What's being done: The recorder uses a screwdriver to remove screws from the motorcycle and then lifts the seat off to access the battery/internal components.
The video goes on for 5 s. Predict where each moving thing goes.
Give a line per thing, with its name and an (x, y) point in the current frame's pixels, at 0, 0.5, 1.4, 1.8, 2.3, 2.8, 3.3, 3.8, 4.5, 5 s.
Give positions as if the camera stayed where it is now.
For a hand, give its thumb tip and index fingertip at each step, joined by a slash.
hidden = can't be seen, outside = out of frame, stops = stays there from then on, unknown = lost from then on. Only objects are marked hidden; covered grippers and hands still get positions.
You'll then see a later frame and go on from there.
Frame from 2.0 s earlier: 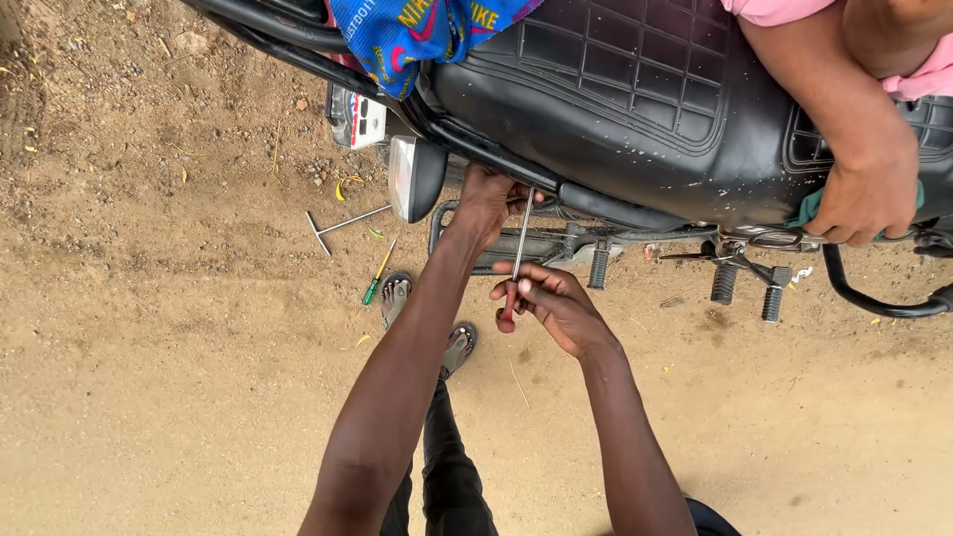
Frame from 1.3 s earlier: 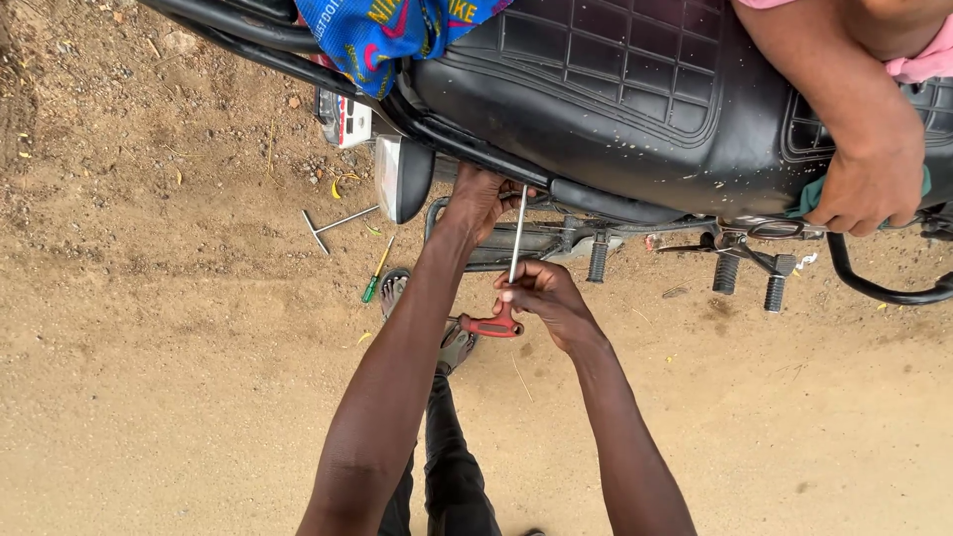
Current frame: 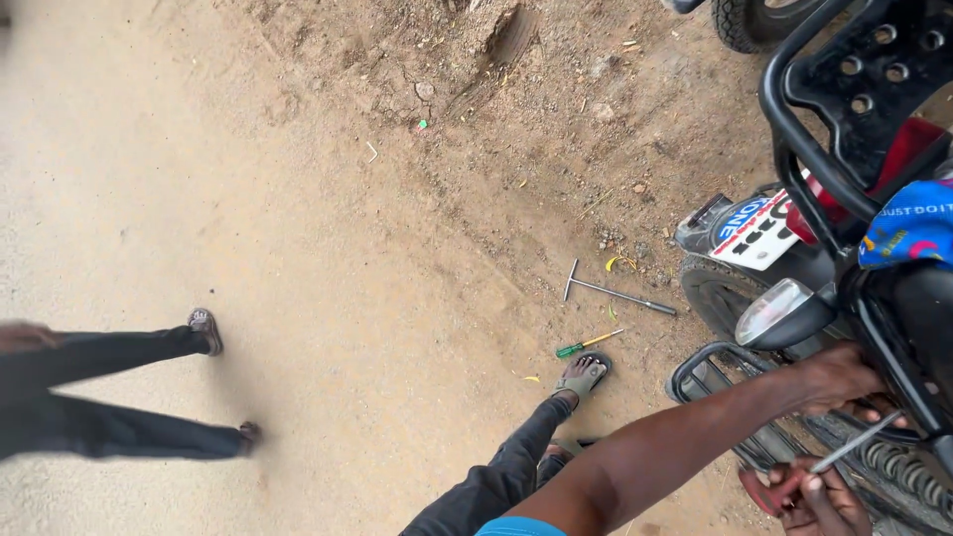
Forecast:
red T-handle screwdriver: (826, 462) (758, 475) (741, 477) (737, 481) (742, 488) (682, 512) outside outside outside outside
small metal bolt: hidden hidden hidden hidden hidden hidden (675, 457) (871, 450) (922, 395) outside
left hand: (902, 386)/(914, 389) (797, 403)/(797, 385) (804, 402)/(803, 404) (800, 405)/(806, 408) (778, 400)/(771, 412) (718, 445)/(718, 439) (670, 455)/(669, 455) (867, 457)/(872, 457) outside (949, 360)/outside
right hand: (811, 480)/(793, 463) (751, 495)/(728, 473) (741, 499)/(717, 473) (712, 493)/(716, 493) (725, 508)/(708, 497) outside/(649, 535) outside outside outside outside

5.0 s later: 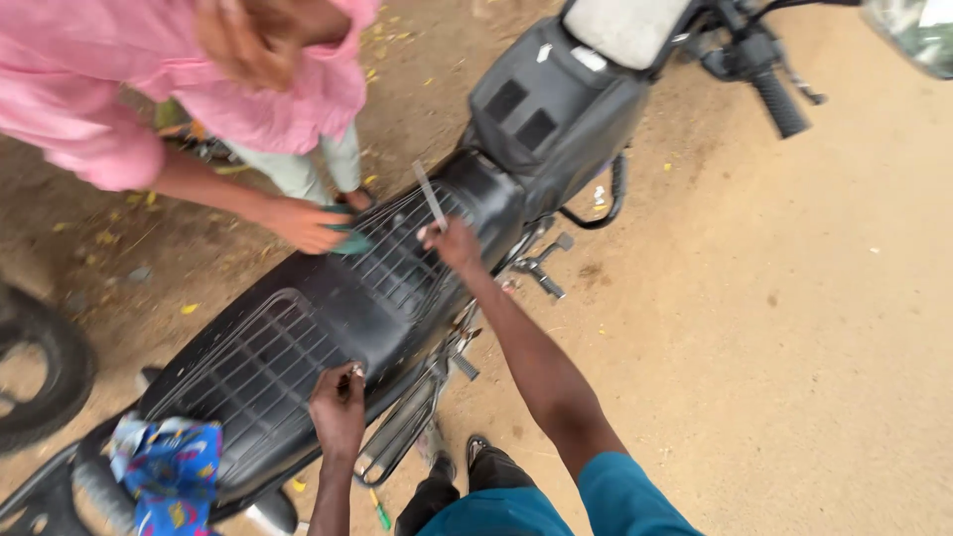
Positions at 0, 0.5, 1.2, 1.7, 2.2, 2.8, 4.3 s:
red T-handle screwdriver: (438, 213) (479, 238) (706, 36) (609, 161) (591, 129) (594, 130) (601, 93)
large black tank bag flap with white lining: (625, 25) (625, 25) (652, 18) (565, 115) (565, 105) stops
small velcro pocket flap: hidden hidden hidden (568, 88) (568, 88) (568, 88) (544, 99)
small metal bolt: (357, 371) hidden hidden hidden hidden (579, 137) (582, 117)
left hand: (358, 376)/(358, 366) (449, 265)/(475, 266) (534, 257)/(552, 276) (510, 210)/(531, 224) (548, 129)/(588, 118) (538, 114)/(576, 100) (534, 103)/(523, 102)
right hand: (428, 232)/(428, 232) (480, 280)/(489, 266) (679, 64)/(689, 41) (627, 169)/(621, 172) (594, 147)/(593, 127) (582, 144)/(581, 141) (588, 116)/(581, 124)

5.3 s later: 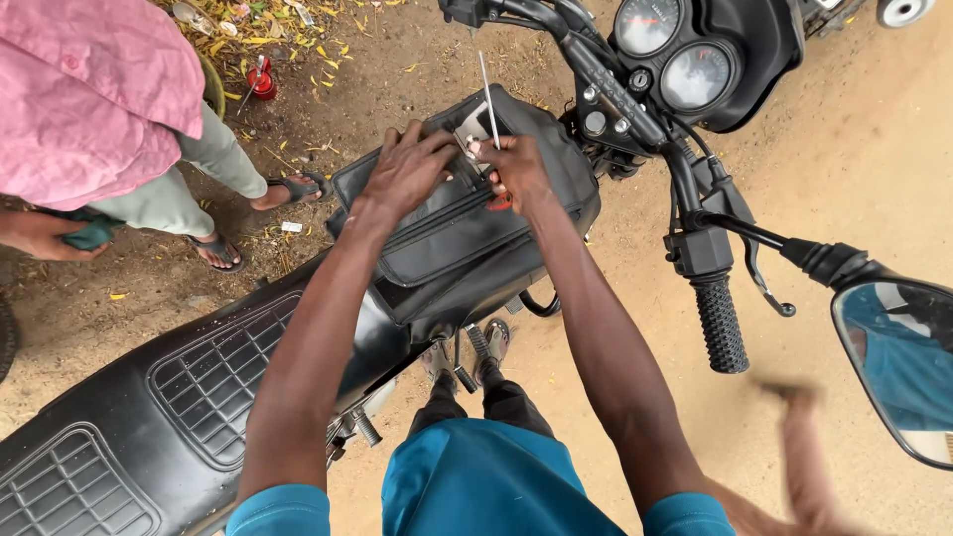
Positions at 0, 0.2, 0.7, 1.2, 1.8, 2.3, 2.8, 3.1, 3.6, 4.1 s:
red T-handle screwdriver: (494, 131) (491, 137) (470, 142) (446, 136) (422, 141) (430, 149) (472, 124) (521, 118) (520, 132) (470, 136)
small velcro pocket flap: (476, 127) (476, 133) (478, 133) (465, 118) (458, 131) (460, 134) (460, 136) (466, 134) (471, 128) (452, 136)
left hand: (450, 182)/(455, 158) (430, 171)/(455, 159) (441, 174)/(447, 166) (434, 162)/(445, 146) (407, 166)/(409, 159) (413, 169)/(423, 156) (426, 173)/(435, 155) (427, 171)/(436, 156) (455, 176)/(441, 162) (423, 157)/(422, 116)
right hand: (472, 147)/(473, 153) (469, 151)/(473, 158) (466, 160)/(472, 165) (445, 156)/(444, 155) (429, 168)/(417, 159) (424, 166)/(432, 168) (466, 145)/(458, 140) (508, 133)/(506, 117) (497, 146)/(495, 133) (459, 156)/(446, 148)

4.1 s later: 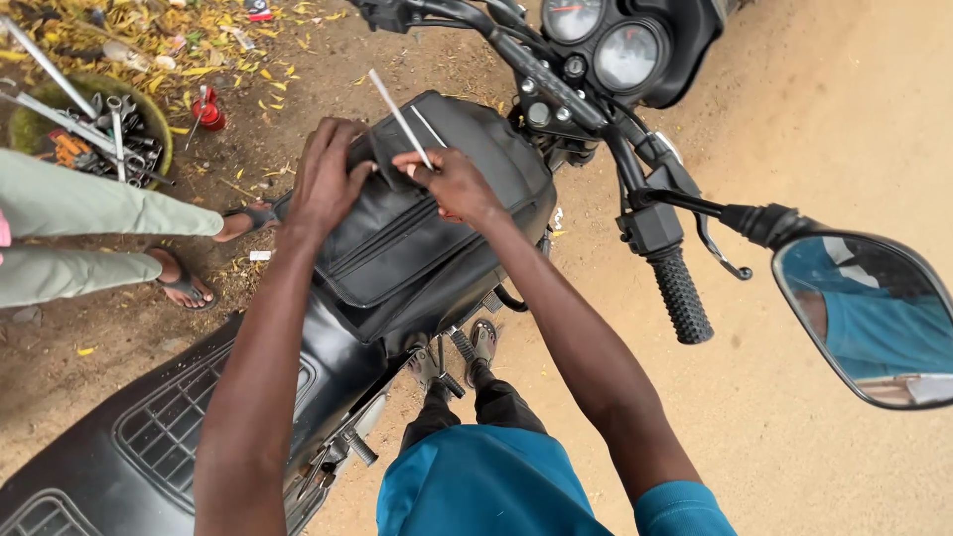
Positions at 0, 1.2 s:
left hand: (374, 173)/(366, 133) (473, 303)/(456, 278)
right hand: (410, 167)/(395, 162) (478, 178)/(450, 193)

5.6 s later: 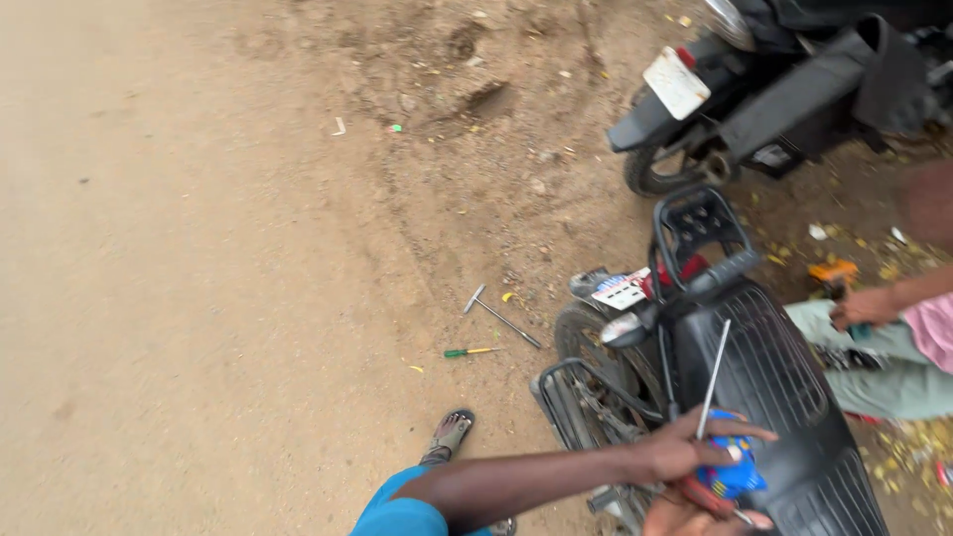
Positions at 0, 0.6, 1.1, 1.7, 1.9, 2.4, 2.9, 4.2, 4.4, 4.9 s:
red T-handle screwdriver: (706, 409) (674, 407) (678, 458) (609, 385) (575, 331) (515, 264) (532, 183) (664, 88) (663, 76) (652, 97)
blue Nike-print cloth: (730, 454) (717, 442) (705, 488) (643, 420) (583, 390) (600, 355) (544, 238) (619, 114) (627, 112) (630, 113)
left hand: (736, 465)/(764, 447) (708, 435)/(715, 415) (689, 483)/(710, 482) (622, 438)/(625, 438) (588, 377)/(597, 368) (542, 292)/(549, 265) (551, 215)/(552, 224) (665, 101)/(665, 137) (664, 94)/(665, 126) (649, 108)/(653, 133)

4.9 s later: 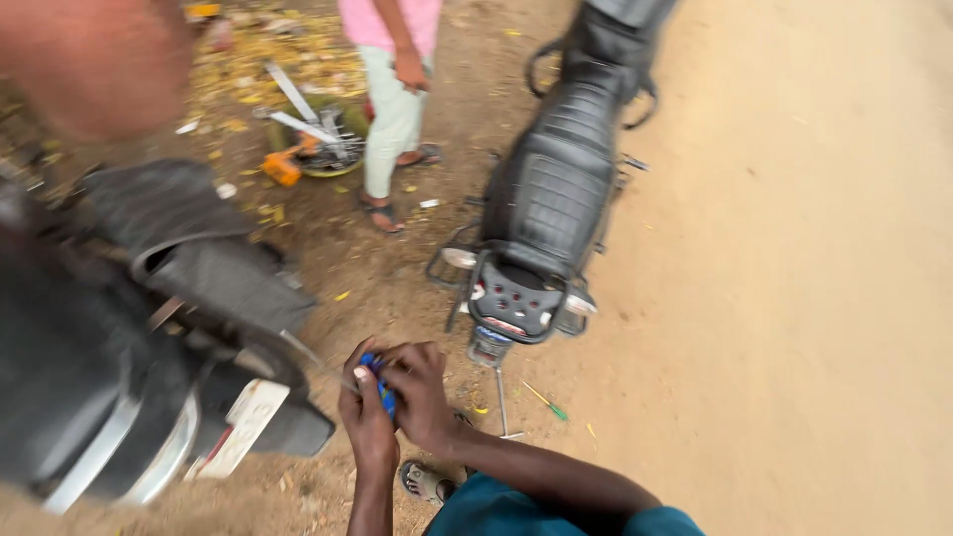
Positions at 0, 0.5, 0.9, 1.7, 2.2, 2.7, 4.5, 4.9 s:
red T-handle screwdriver: (335, 372) (360, 351) (404, 277) (452, 171) (459, 191) hidden hidden (719, 407)
blue Nike-print cloth: (378, 384) (413, 371) (445, 316) (465, 253) (473, 252) (470, 327) hidden (679, 360)
black motorcycle seat: (566, 171) (566, 171) (566, 171) (567, 135) (558, 128) (571, 161) (621, 181) (804, 117)
left hand: (358, 367)/(371, 345) (393, 334)/(403, 356) (441, 270)/(435, 289) (460, 193)/(448, 202) (473, 214)/(462, 223) (465, 272)/(452, 282) unknown
right hand: (382, 389)/(379, 371) (457, 399)/(442, 384) (575, 353)/(567, 345) (672, 240)/(659, 239) (674, 122)/(663, 124) (630, 93)/(618, 109) (715, 73)/(687, 78) (904, 50)/(868, 45)

